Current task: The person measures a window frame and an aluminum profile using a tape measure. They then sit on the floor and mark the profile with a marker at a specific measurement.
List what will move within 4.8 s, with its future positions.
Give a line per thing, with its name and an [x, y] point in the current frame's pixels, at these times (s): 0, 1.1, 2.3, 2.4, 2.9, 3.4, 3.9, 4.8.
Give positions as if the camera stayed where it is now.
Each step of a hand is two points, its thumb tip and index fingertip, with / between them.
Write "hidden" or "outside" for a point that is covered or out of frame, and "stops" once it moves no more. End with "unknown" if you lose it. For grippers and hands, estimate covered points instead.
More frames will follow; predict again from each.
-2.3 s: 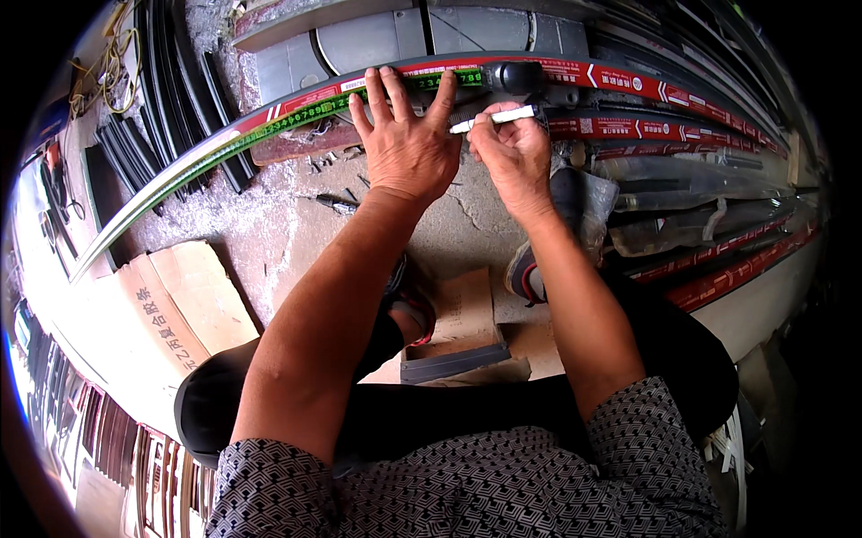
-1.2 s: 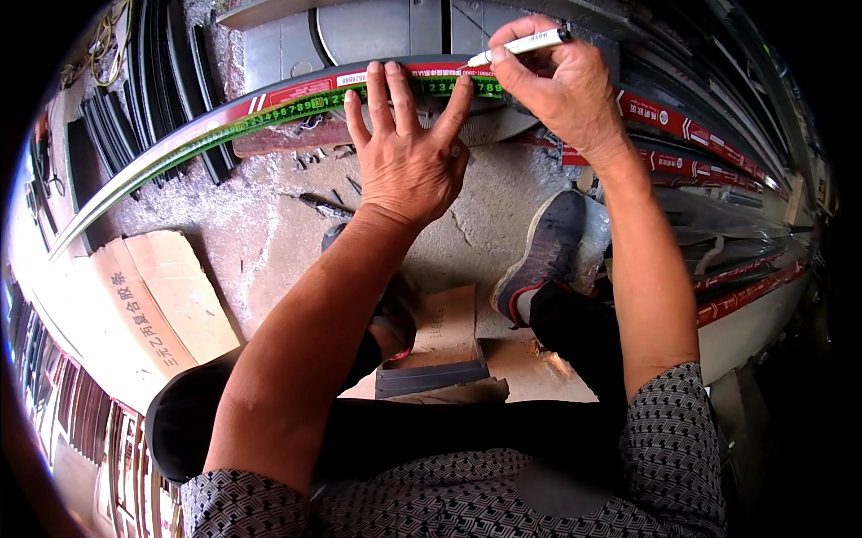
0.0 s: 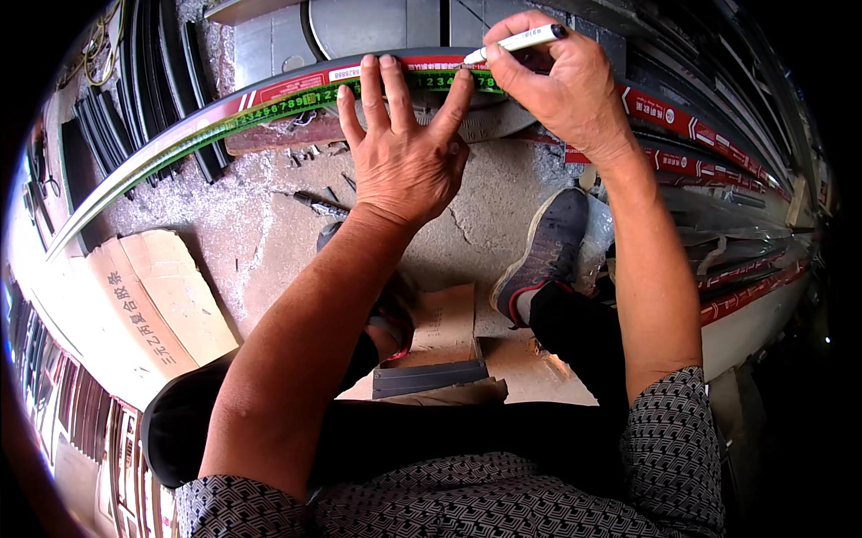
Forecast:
white marker pen: hidden [516, 44] [514, 45] [514, 45] [512, 44] [515, 42] [518, 41] [535, 37]

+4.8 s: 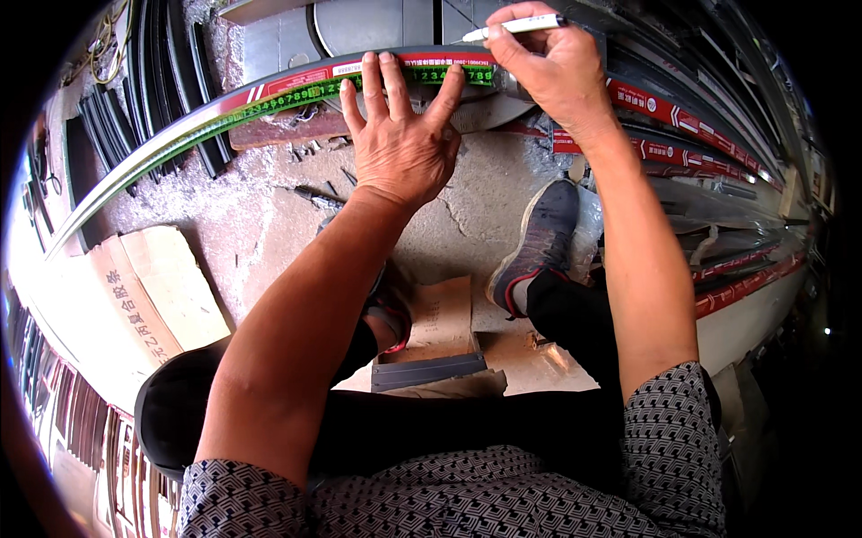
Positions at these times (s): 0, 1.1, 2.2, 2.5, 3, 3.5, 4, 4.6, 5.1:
white marker pen: [513, 27] [480, 130] [514, 144] [503, 171] [482, 174] [472, 178] stops
black tape measure with green blade: [504, 79] [504, 79] [504, 79] [504, 79] [504, 79] [531, 87] [501, 78] [497, 79] [502, 85]
left hand: [443, 126]/[464, 69] [462, 125]/[464, 62] [466, 134]/[464, 64] [463, 133]/[465, 64] [457, 134]/[461, 65] [454, 132]/[458, 65] [444, 121]/[448, 62] [271, 84]/[237, 88] [273, 90]/[243, 105]
right hand: [494, 33]/[496, 31] [462, 129]/[465, 128] [527, 138]/[526, 149] [495, 161]/[496, 172] [474, 163]/[468, 176] [497, 84]/[540, 58] [483, 80]/[495, 56] [485, 85]/[491, 61] [494, 93]/[502, 72]

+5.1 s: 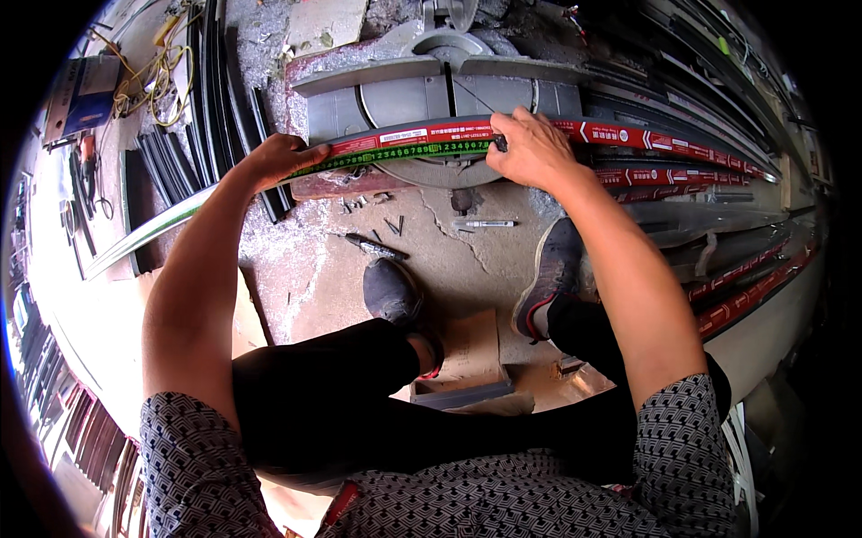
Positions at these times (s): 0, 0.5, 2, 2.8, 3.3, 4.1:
black tape measure with green blade: [501, 143] [502, 244] [496, 260] stops
long aluminum profile with red film: [442, 130] [446, 133] [453, 136] [453, 114] [451, 98] [448, 95]
left hand: [329, 152]/[300, 163] [334, 156]/[302, 161] [320, 184]/[297, 162] [291, 154]/[290, 131] [287, 144]/[290, 117] [287, 128]/[288, 120]
right hand: [498, 150]/[503, 133] [493, 251]/[499, 234] [623, 145]/[617, 122] [624, 135]/[619, 112] [621, 119]/[616, 92] [612, 111]/[612, 103]

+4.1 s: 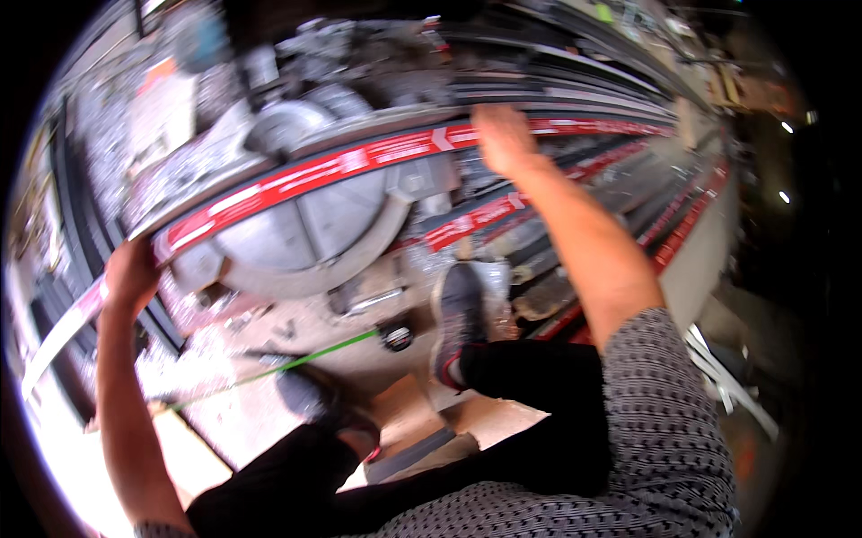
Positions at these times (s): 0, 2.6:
long aluminum profile with red film: [299, 176] [318, 165]
left hand: [153, 257]/[152, 245] [163, 238]/[160, 228]

